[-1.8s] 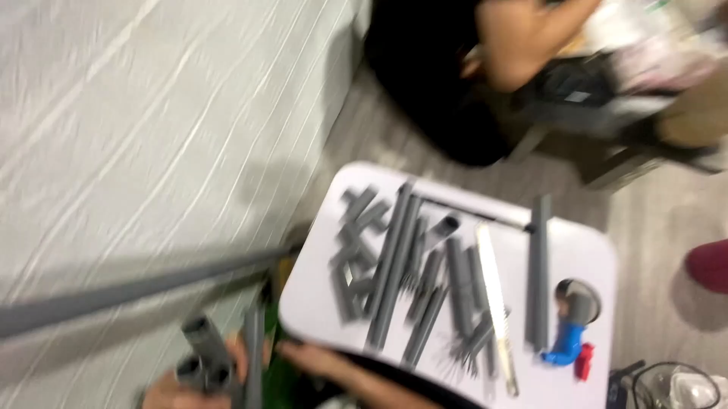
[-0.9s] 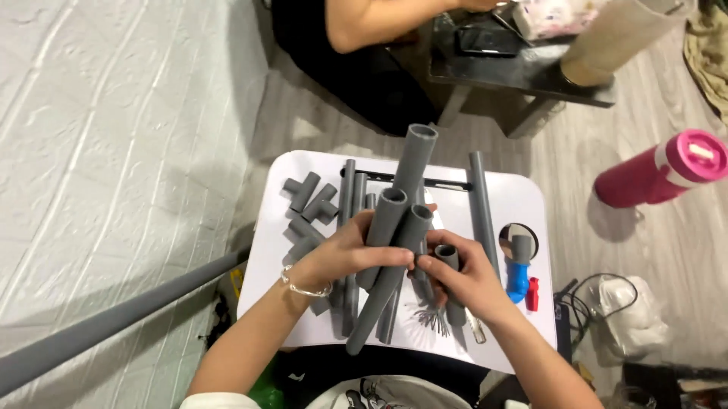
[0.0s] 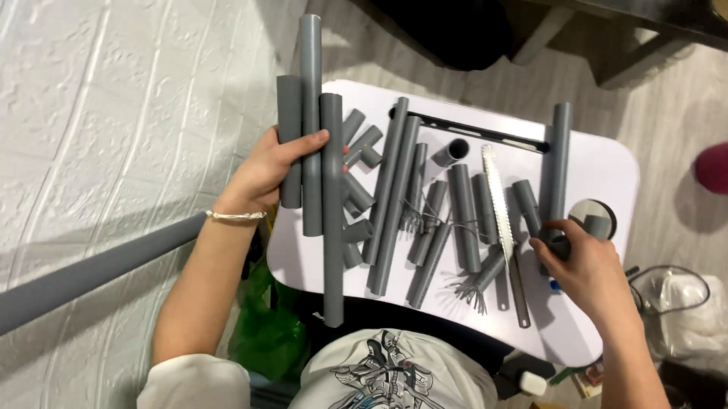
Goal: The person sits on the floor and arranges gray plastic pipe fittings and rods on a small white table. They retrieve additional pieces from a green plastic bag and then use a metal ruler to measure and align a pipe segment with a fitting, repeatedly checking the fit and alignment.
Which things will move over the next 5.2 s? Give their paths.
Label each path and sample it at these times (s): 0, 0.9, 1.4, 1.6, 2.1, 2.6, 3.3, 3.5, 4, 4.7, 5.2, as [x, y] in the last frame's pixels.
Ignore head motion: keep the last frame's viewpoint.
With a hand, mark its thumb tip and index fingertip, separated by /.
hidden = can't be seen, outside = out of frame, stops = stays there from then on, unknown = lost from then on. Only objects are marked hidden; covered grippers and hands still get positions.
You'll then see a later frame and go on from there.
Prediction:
bundle of three gray pipes: [312, 159] [323, 176] [322, 184] [315, 161] stops
pair of short gray pipe pieces: [539, 222] [519, 207] [526, 222] [529, 209] stops
green plastic bag: [268, 329] [268, 329] [268, 329] [268, 329] [268, 329] [268, 329] [274, 263] [272, 267] [278, 270] [276, 271] [264, 282]
left hand: [320, 139]/[327, 135] [317, 157]/[308, 147] [310, 167]/[301, 159] [309, 173]/[304, 163] [304, 170]/[295, 155] [272, 239]/[270, 244] [257, 256]/[260, 260] [267, 266]/[271, 267] [275, 296]/[276, 300] [297, 279]/[295, 262] [272, 282]/[265, 279]
right hand: [534, 247]/[549, 231] [541, 192]/[553, 160] [539, 208]/[558, 181] [534, 214]/[555, 187] [505, 245]/[519, 212] [406, 368]/[384, 353] [295, 284]/[282, 276] [303, 297]/[301, 295] [299, 287]/[303, 288] [309, 301]/[306, 300] [290, 280]/[276, 266]

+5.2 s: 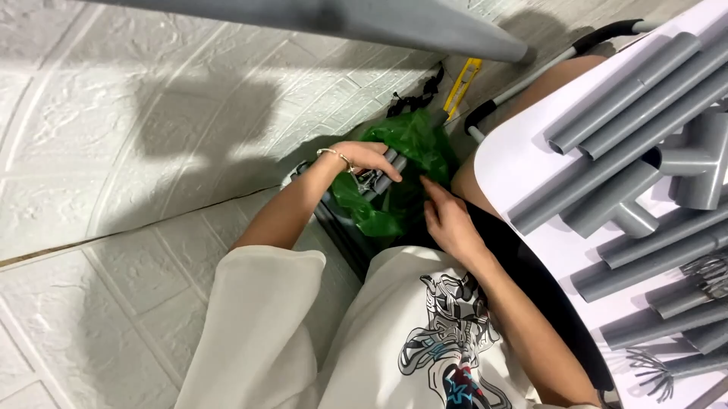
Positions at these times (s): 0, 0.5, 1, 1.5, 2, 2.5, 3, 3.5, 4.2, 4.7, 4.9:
bundle of three gray pipes: [643, 119] [643, 119] [643, 119] [643, 119] [643, 119] [643, 119] [629, 141] [649, 160] [640, 147] [598, 161] [569, 162]
green plastic bag: [396, 180] [389, 175] [381, 187] [345, 179] [395, 220] stops
gray pipe with a slit: hidden hidden [413, 190] [443, 291] outside outside outside outside stops
handful of small gray tubes: [381, 173] [380, 173] [366, 179] [353, 176] hidden hidden hidden hidden hidden hidden hidden
left hand: [399, 184]/[386, 170] [385, 190]/[379, 172] [370, 206]/[373, 186] [351, 185]/[340, 166] [526, 205]/[525, 211] [638, 94]/[647, 78] [640, 132]/[666, 63] [677, 167]/[680, 78] [640, 157]/[687, 70] [622, 190]/[641, 106] [558, 203]/[602, 137]
right hand: [428, 204]/[422, 178] [421, 188]/[432, 164] [417, 162]/[415, 168] [460, 329]/[463, 301] outside outside outside outside outside unknown

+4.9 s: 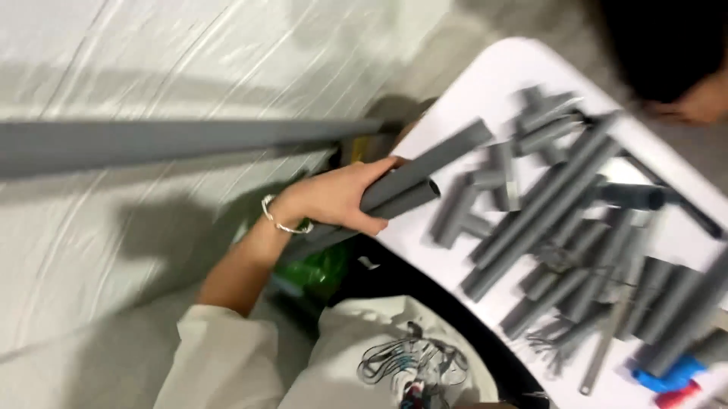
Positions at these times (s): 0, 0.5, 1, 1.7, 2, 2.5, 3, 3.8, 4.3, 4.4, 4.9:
bundle of three gray pipes: [381, 195] [317, 200] [308, 217] [292, 213] [285, 234] hidden hidden hidden hidden hidden hidden
green plastic bag: [309, 270] [309, 270] [309, 270] [309, 273] [339, 273] [339, 273] [339, 273] [339, 273] [309, 228] [306, 231] [272, 243]
gray pipe with wire prongs: [544, 302] [544, 302] [544, 302] [544, 302] [544, 302] [544, 302] [544, 302] [525, 318] [345, 319] [309, 284] hidden
gray T fitting: [500, 176] [500, 176] [500, 176] [500, 176] [500, 176] [485, 203] [475, 179] [469, 164] stops
gray T fitting: [456, 212] [456, 212] [456, 212] [456, 212] [456, 212] [446, 240] [439, 225] [432, 202] stops
left hand: [383, 227]/[408, 172] [320, 245]/[330, 217] [304, 251]/[309, 239] [288, 234]/[297, 200] [288, 244]/[268, 241] [439, 275]/[502, 218] [458, 232]/[482, 198] [463, 295]/[475, 278] [304, 257]/[304, 250] [301, 263]/[301, 256] [262, 310]/[241, 301]

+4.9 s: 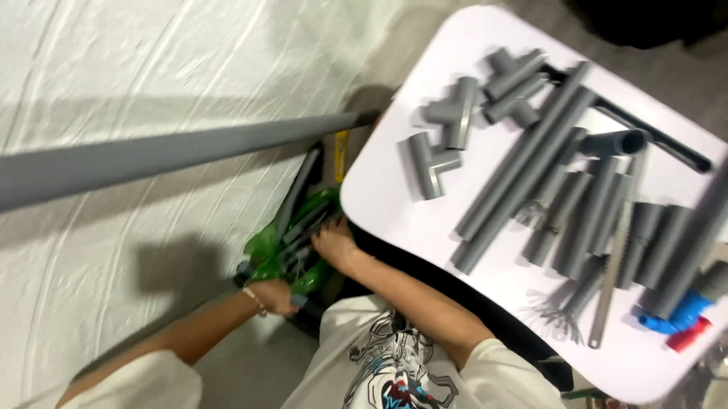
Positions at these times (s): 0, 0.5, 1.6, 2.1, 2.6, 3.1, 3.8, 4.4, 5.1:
green plastic bag: [293, 244] [309, 251] stops
metal saw blade: [619, 244] [619, 244] [659, 259] [654, 249] [646, 259] stops
long thin gray pipe: [523, 150] [523, 150] [541, 166] [546, 160] [542, 162] [550, 171] [492, 130] [384, 165] [305, 264]
bunch of short gray pipes: [585, 218] [585, 218] [585, 218] [585, 218] [581, 229] [571, 236] [457, 235] [310, 228] [300, 233]
gray pipe with frayed end: [580, 295] [580, 295] [648, 300] [628, 292] [622, 293] stops
left hand: [299, 310]/[277, 306] [442, 281]/[427, 271] [507, 224]/[503, 198] [503, 233]/[501, 205] [498, 233]/[493, 215] [499, 238]/[498, 220] [480, 290]/[471, 224] [318, 268]/[327, 245] [315, 246]/[303, 220]
right hand: [318, 237]/[317, 233] [390, 259]/[360, 237] [642, 342]/[657, 335] [622, 307]/[643, 297] [538, 260]/[585, 261] [550, 272]/[591, 258] [444, 283]/[492, 224] [359, 325]/[348, 287] outside/[480, 373]

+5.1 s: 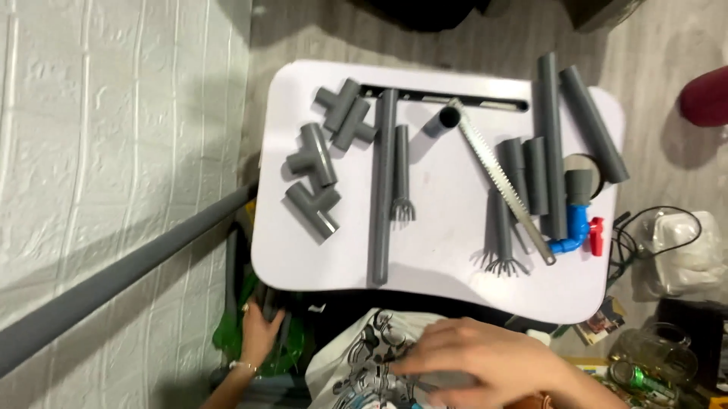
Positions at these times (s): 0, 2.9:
metal saw blade: [502, 182] [661, 68]
right hand: [435, 395]/[395, 366] [614, 155]/[639, 133]

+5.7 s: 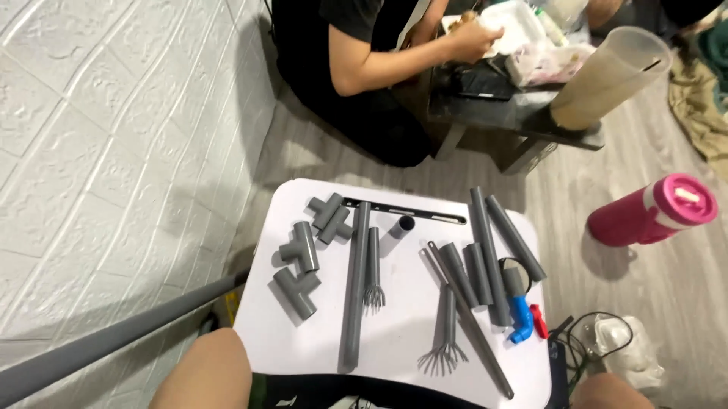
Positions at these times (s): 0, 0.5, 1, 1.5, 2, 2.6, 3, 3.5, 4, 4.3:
gray pipe with a slit: [515, 237] [515, 237] [507, 231] [484, 291] [411, 323] [395, 302] [374, 291] [371, 282] [380, 283] [358, 278]
metal saw blade: [470, 319] [470, 319] [470, 319] [470, 319] [470, 319] [496, 290] [455, 345] [447, 358] [438, 352] [423, 369]

